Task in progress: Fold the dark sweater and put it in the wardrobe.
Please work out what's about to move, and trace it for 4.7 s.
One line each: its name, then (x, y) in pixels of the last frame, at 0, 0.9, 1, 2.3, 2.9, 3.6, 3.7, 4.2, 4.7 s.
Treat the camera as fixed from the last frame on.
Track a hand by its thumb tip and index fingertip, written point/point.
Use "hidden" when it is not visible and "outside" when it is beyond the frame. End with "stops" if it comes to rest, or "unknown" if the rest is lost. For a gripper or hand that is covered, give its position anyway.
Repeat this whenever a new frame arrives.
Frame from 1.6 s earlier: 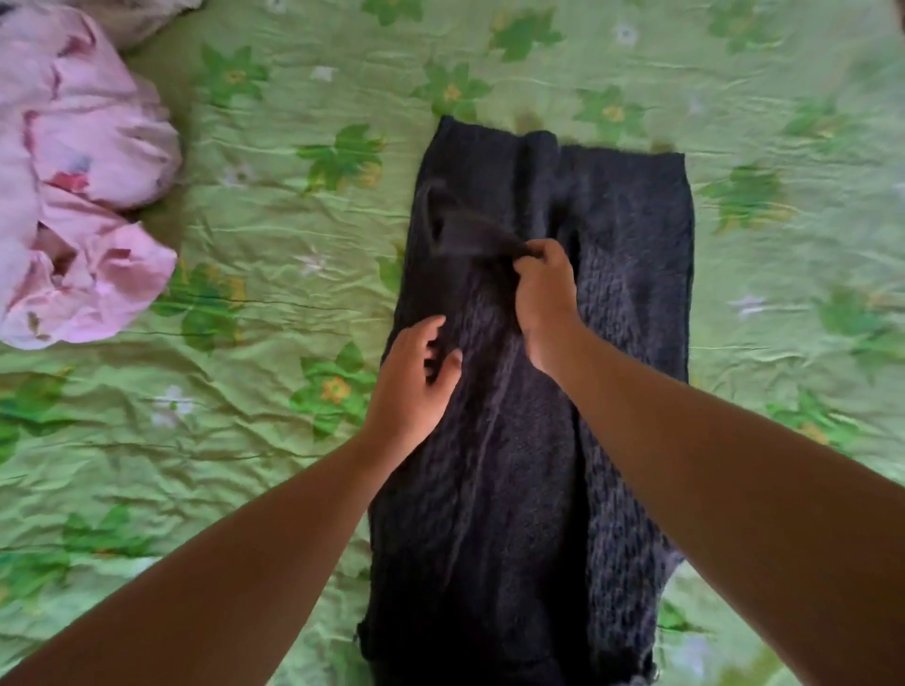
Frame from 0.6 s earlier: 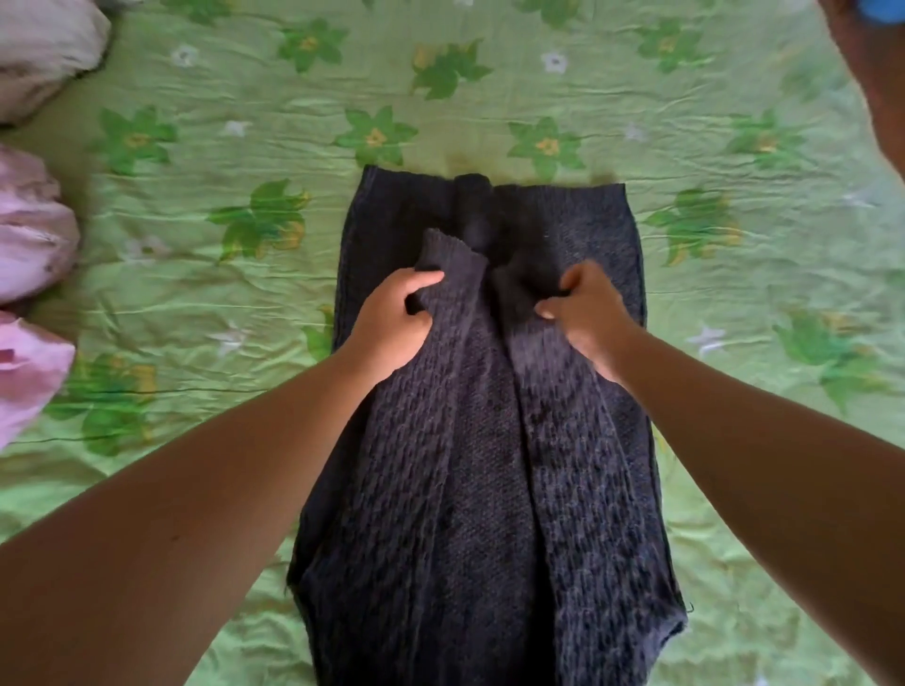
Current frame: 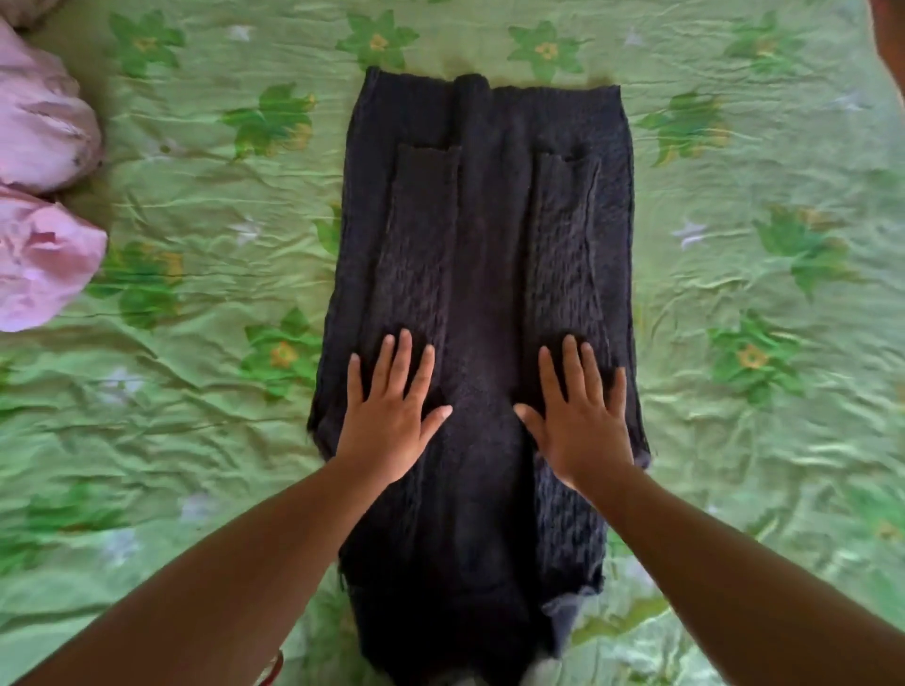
dark knit sweater: (481, 382) (485, 377) (490, 328) (487, 400) (479, 344) (475, 325) (475, 329) stops
left hand: (444, 404)/(422, 348) (353, 476)/(370, 460) (348, 369)/(356, 358) (414, 402)/(372, 366) (376, 244)/(365, 229) (378, 247)/(351, 213) (373, 268)/(336, 212) (435, 422)/(416, 354) (363, 458)/(403, 402)
right hand: (523, 402)/(551, 355) (592, 490)/(581, 494) (617, 387)/(611, 398) (574, 404)/(612, 375) (580, 258)/(587, 230) (562, 237)/(574, 209) (561, 265)/(594, 223) (544, 407)/(560, 351) (570, 443)/(536, 406)

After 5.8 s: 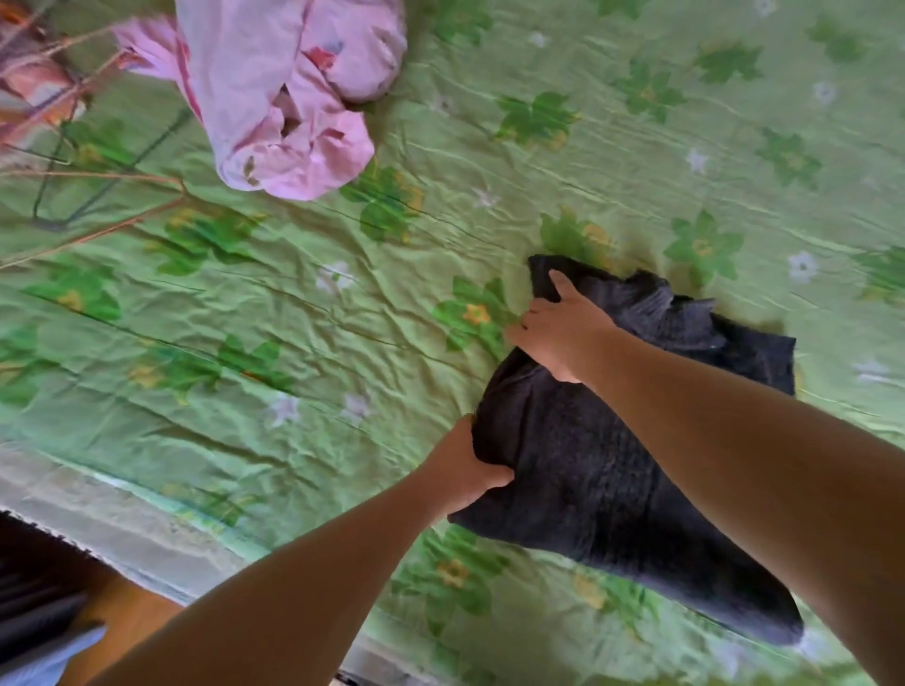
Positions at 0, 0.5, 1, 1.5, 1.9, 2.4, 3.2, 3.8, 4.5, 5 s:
dark knit sweater: (622, 460) (745, 458) (735, 476) (710, 475) (664, 416) (657, 411) (670, 417) outside hidden hidden
left hand: (511, 471)/(493, 430) (782, 569)/(739, 460) (702, 507)/(686, 434) (679, 552)/(658, 498) (578, 360)/(561, 307) (612, 440)/(588, 377) (582, 411)/(503, 364) (792, 329)/(782, 259) unknown
right hand: (554, 353)/(515, 329) (811, 396)/(765, 364) (729, 390)/(741, 341) (722, 379)/(728, 363) (798, 393)/(823, 375) (664, 437)/(684, 369) (754, 394)/(764, 398) outside unknown

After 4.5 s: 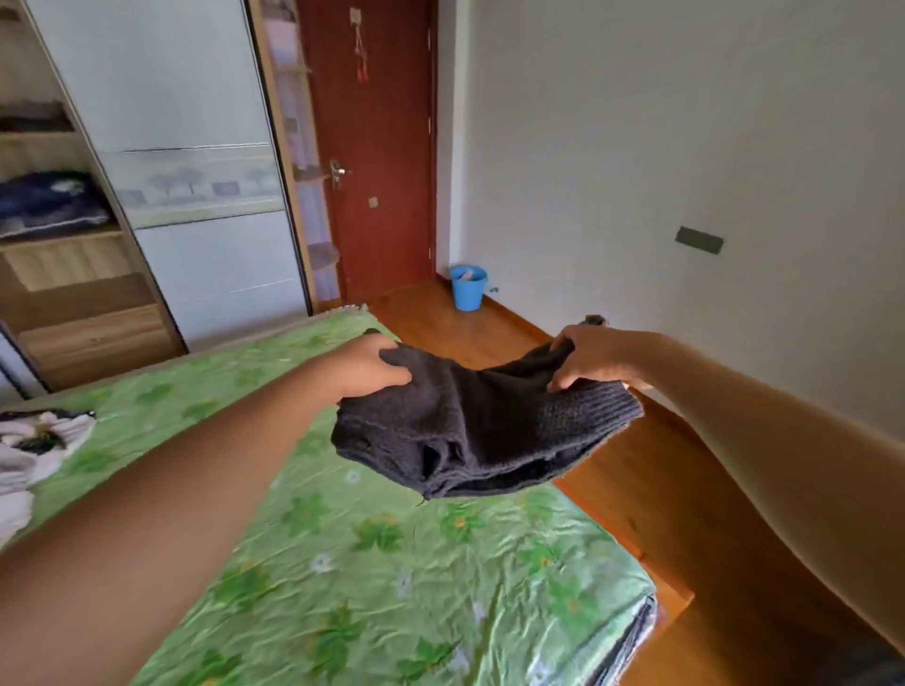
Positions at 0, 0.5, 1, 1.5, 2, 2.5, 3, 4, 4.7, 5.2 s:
dark knit sweater: (481, 421) (710, 396) (792, 341) (720, 272) (649, 237) (606, 207) (517, 191) (392, 171) (301, 171) (263, 174)
left hand: (411, 373)/(404, 367) (645, 346)/(628, 337) (741, 297)/(731, 289) (680, 245)/(671, 246) (617, 217)/(602, 216) (580, 191)/(570, 190) (495, 179)/(485, 178) (376, 160)/(364, 161) (284, 164)/(274, 166) (252, 166)/(243, 169)
right hand: (553, 389)/(552, 367) (794, 376)/(782, 348) (867, 318)/(853, 299) (768, 245)/(758, 235) (678, 209)/(672, 202) (624, 182)/(613, 180) (530, 167)/(522, 167) (392, 150)/(384, 147) (298, 151)/(289, 147) (250, 152)/(243, 152)

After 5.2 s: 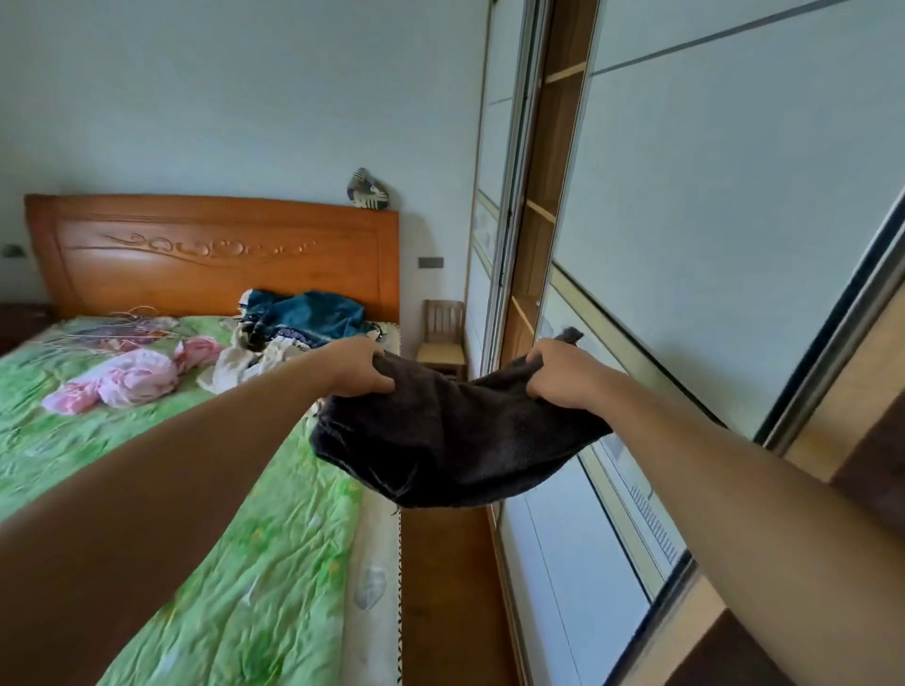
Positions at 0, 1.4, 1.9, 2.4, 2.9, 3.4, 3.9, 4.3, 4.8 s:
dark knit sweater: (455, 436) (464, 261) (517, 215) (606, 209) (690, 200) (696, 222) (690, 221) (673, 218) (673, 218)
left hand: (395, 386)/(382, 373) (443, 207)/(436, 205) (490, 164)/(491, 161) (566, 158)/(572, 150) (632, 147)/(642, 138) (647, 183)/(656, 180) (638, 185)/(647, 179) (590, 184)/(598, 179) (519, 192)/(520, 194)
right hand: (533, 383)/(527, 371) (495, 204)/(498, 204) (535, 164)/(539, 165) (607, 157)/(609, 158) (675, 152)/(681, 152) (646, 185)/(673, 190) (643, 191)/(670, 190) (605, 188)/(625, 183) (548, 191)/(560, 193)

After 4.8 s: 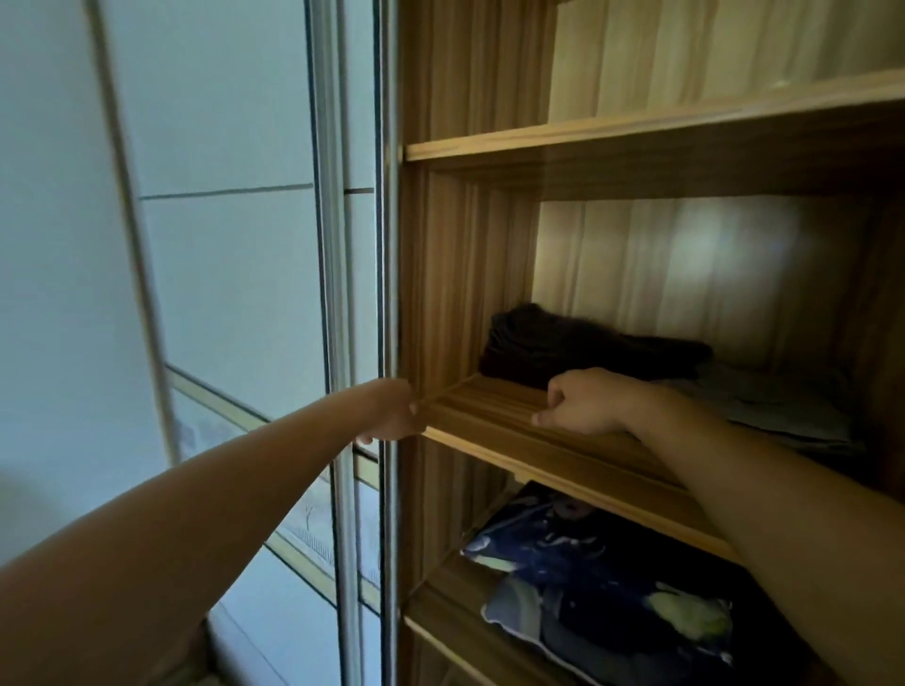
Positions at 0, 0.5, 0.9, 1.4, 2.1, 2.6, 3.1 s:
white sliding wardrobe door: (363, 311) (363, 311) (363, 299) (403, 329) (496, 363) (544, 369) (567, 375)
left hand: (419, 423)/(412, 423) (389, 405)/(377, 390) (393, 404)/(388, 399) (467, 439)/(475, 426) (610, 506)/(684, 490) (682, 549)/(816, 522) (753, 565)/(892, 556)
right hand: (526, 417)/(549, 412) (400, 303)/(425, 277) (394, 274)/(391, 221) (492, 294)/(499, 226) (783, 344)/(762, 212) outside outside

